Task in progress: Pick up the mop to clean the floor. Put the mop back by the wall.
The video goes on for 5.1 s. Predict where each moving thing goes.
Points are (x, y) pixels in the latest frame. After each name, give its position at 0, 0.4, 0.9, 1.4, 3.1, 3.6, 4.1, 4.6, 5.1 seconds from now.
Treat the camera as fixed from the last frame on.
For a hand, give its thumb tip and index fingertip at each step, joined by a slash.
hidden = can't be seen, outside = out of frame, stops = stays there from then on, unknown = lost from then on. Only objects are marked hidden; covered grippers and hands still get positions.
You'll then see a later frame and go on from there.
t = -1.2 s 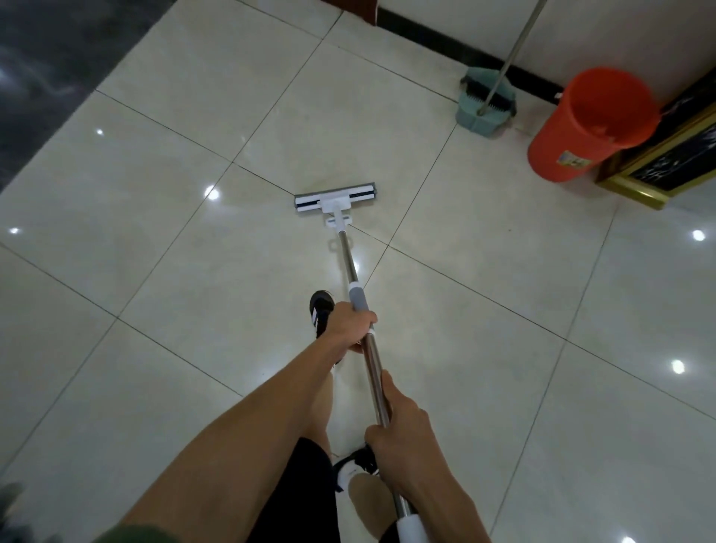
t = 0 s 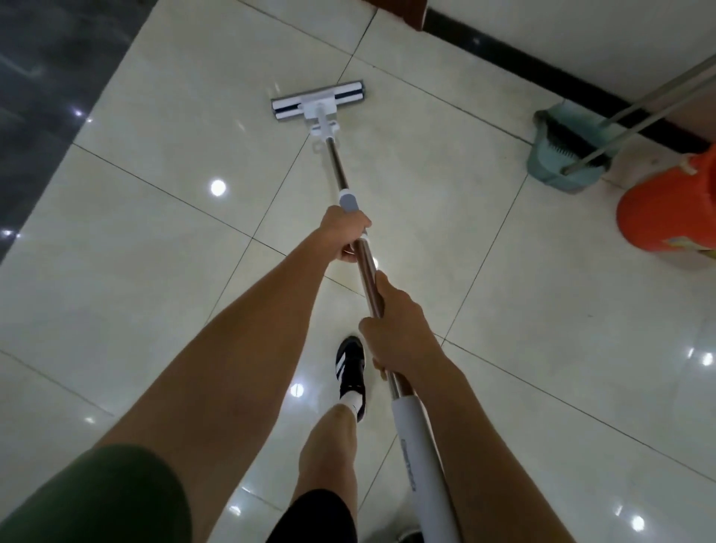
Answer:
white sponge mop with metal handle: (352, 213) (397, 349) outside outside outside outside outside outside outside
left hand: (368, 224)/(360, 228) (411, 356)/(399, 356) outside outside outside outside outside outside outside
right hand: (373, 320)/(377, 270) (417, 507)/(419, 440) outside outside unknown

